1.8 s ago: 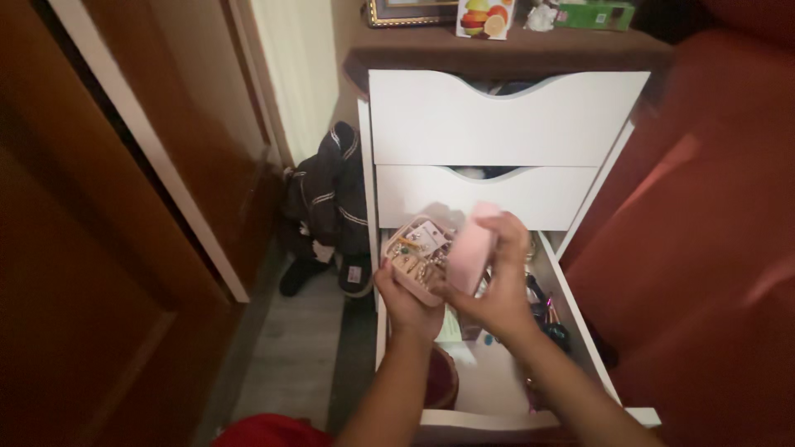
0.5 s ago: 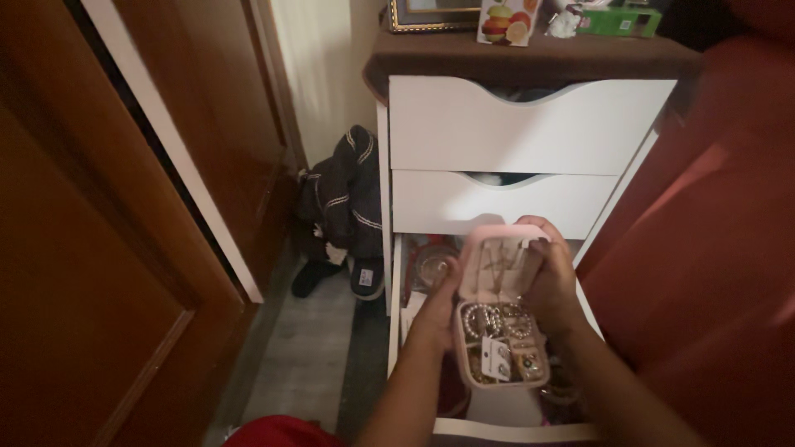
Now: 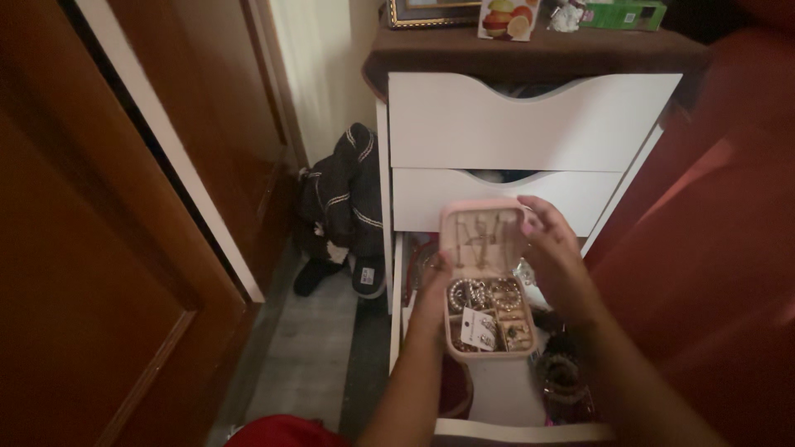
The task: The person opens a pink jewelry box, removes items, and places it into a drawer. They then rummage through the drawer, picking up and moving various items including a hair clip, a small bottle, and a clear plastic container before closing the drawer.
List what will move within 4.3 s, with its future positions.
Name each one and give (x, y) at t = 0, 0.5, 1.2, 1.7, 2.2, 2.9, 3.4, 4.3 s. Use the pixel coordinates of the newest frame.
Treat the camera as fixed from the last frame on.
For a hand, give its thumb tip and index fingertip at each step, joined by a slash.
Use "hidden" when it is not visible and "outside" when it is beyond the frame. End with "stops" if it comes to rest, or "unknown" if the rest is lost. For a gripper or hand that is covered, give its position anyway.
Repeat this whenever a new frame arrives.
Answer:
pink jewelry box: (486, 283) (479, 276) (476, 274) (468, 272) (483, 296) (487, 289) (492, 285) (523, 255)
left hand: (443, 250)/(469, 257) (434, 246)/(454, 241) (433, 251)/(451, 252) (424, 245)/(450, 236) (438, 248)/(459, 248) (429, 251)/(454, 252) (443, 245)/(466, 257) (473, 264)/(471, 268)
right hand: (525, 227)/(515, 212) (522, 256)/(509, 253) (521, 292)/(494, 282) (494, 329)/(507, 235) (487, 354)/(509, 240) (491, 329)/(506, 247) (498, 320)/(506, 261) (515, 275)/(546, 246)

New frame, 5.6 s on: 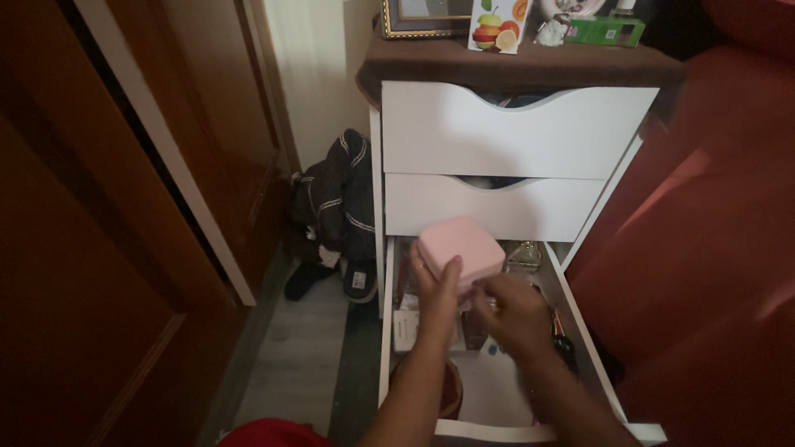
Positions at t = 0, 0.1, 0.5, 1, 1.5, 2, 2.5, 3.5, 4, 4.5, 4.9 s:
pink jewelry box: (460, 253) (458, 254) (495, 285) (506, 324) (501, 383) (499, 386) (502, 385) (501, 391) (505, 391) (501, 365) (498, 379)
small perfume bottle with purple cap: (476, 321) (476, 321) (476, 321) (476, 321) (476, 321) (476, 321) (476, 321) (476, 321) (476, 321) (496, 313) (512, 306)
left hand: (455, 258)/(417, 243) (450, 258)/(417, 238) (470, 280)/(470, 249) (479, 304)/(480, 292) (481, 284)/(486, 286) (475, 281)/(478, 278) (517, 328)/(512, 321) (512, 385)/(521, 362) (522, 390)/(502, 348) (507, 307)/(510, 291) (495, 301)/(498, 293)
right hand: (478, 290)/(479, 287) (501, 283)/(503, 283) (530, 269)/(523, 260) (532, 278)/(505, 292) (504, 360)/(498, 325) (517, 388)/(506, 348) (524, 361)/(524, 348) (563, 390)/(554, 386) (525, 384)/(519, 390) (517, 361)/(519, 373) (528, 396)/(491, 333)

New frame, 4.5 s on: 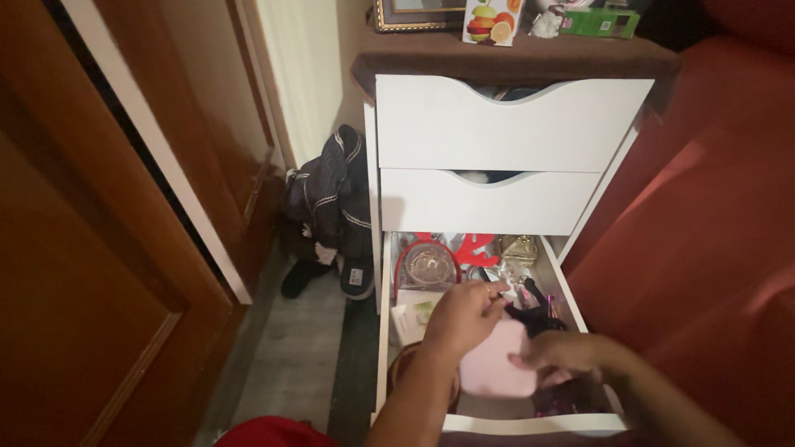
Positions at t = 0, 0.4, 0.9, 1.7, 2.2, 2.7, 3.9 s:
small perfume bottle with purple cap: (493, 309) (509, 303) (511, 303) (495, 289) (487, 282) (489, 285) (485, 289)
left hand: (504, 304)/(506, 288) (492, 298)/(494, 290) (491, 320)/(484, 305) (481, 325)/(476, 311) (478, 303)/(468, 274) (480, 309)/(470, 285) (481, 311)/(462, 283)
right hand: (515, 357)/(517, 369) (526, 392)/(488, 330) (546, 404)/(548, 387) (501, 306)/(504, 292) (498, 285)/(488, 274) (493, 297)/(517, 307) (554, 404)/(556, 393)

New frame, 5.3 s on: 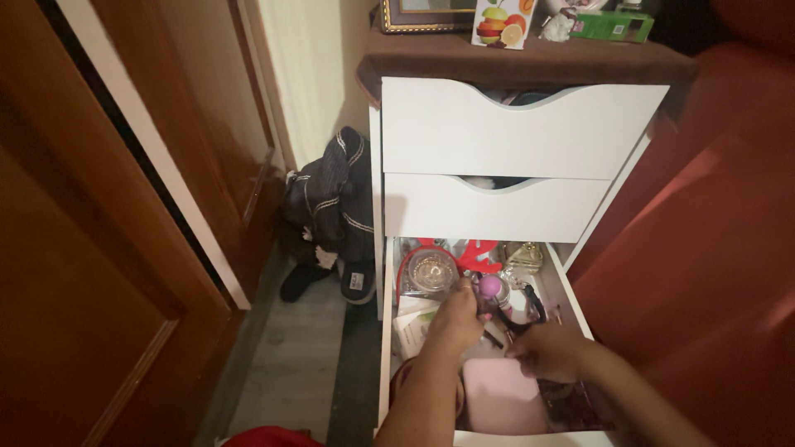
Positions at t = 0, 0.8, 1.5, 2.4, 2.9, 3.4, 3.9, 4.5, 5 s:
small perfume bottle with purple cap: (488, 294) (473, 277) (491, 308) (483, 313) (484, 317) (484, 317) (484, 317) (478, 308) (547, 273)
black cosmetic pencil: (493, 339) (494, 304) (534, 282) (522, 299) (491, 281) (489, 286) (485, 283) (452, 281) hidden
left hand: (488, 315)/(468, 288) (483, 297)/(456, 267) (484, 325)/(480, 302) (491, 329)/(481, 287) (494, 284)/(487, 275) (488, 281)/(486, 284) (484, 281)/(483, 279) (461, 275)/(458, 270) (458, 277)/(462, 263)
right hand: (529, 369)/(511, 359) (497, 322)/(504, 325) (537, 279)/(521, 294) (527, 293)/(513, 295) (511, 288)/(496, 292) (504, 291)/(487, 283) (508, 281)/(497, 267) (471, 329)/(476, 294) (541, 296)/(542, 263)

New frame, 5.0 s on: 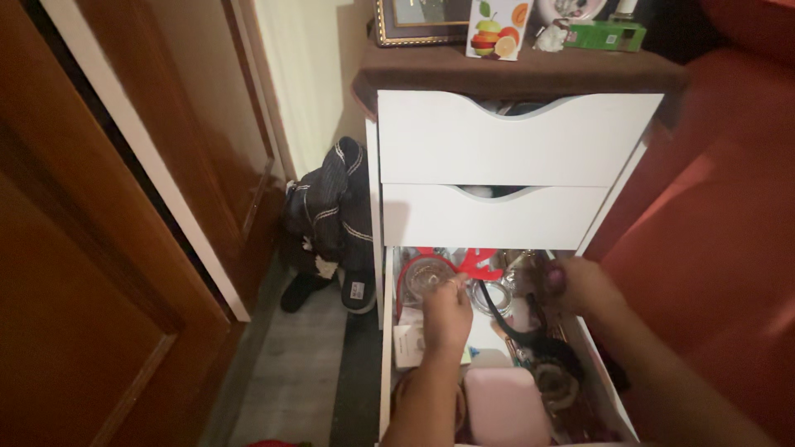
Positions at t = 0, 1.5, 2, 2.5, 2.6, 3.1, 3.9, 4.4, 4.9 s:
black cosmetic pencil: hidden (471, 296) (480, 303) (474, 302) (473, 302) (468, 301) (459, 289) (463, 274) (466, 278)
black headband: (519, 337) (519, 337) (519, 337) (519, 337) (519, 337) (495, 316) (501, 326) hidden hidden
left hand: (461, 288)/(465, 273) (479, 296)/(477, 288) (484, 303)/(484, 289) (471, 301)/(474, 284) (470, 303)/(473, 284) (468, 307)/(470, 287) (463, 302)/(459, 283) (460, 291)/(456, 277) (470, 299)/(461, 299)
right hand: (545, 305)/(546, 272) (532, 278)/(534, 272) (505, 299)/(492, 293) (505, 283)/(494, 271) (494, 286)/(486, 275) (482, 289)/(491, 290) (506, 287)/(503, 274) (490, 306)/(478, 307) (497, 319)/(503, 309)

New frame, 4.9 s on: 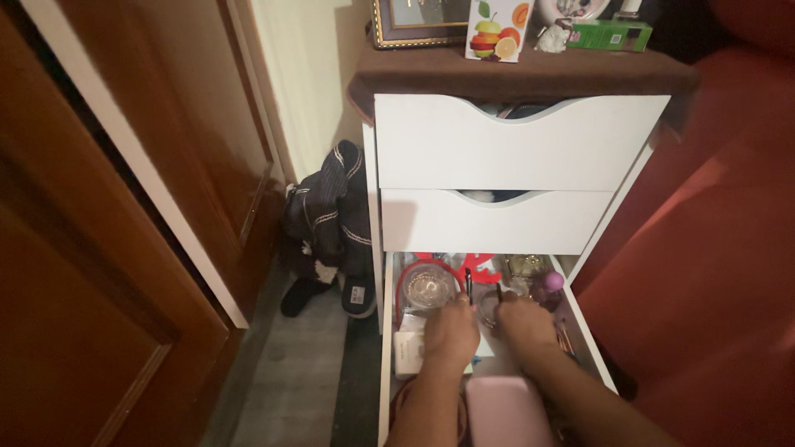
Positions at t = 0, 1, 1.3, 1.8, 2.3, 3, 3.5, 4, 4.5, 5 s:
black cosmetic pencil: (468, 286) (467, 283) (465, 282) (439, 263) (427, 267) (412, 268) stops
silver bangles: (491, 307) (491, 307) (491, 307) (471, 280) (453, 276) (432, 259) (427, 256) stops
left hand: (473, 307)/(463, 307) (469, 305)/(461, 303) (469, 305)/(461, 303) (451, 279)/(462, 293) (455, 277)/(449, 276) (438, 270)/(438, 272) stops
right hand: (501, 328)/(507, 317) (484, 287)/(488, 285) (502, 308)/(503, 299) (486, 288)/(482, 281) (487, 323)/(488, 321) (501, 284)/(508, 270) (482, 284)/(484, 269) (476, 296)/(493, 283) (465, 298)/(480, 287) (464, 282)/(478, 287)

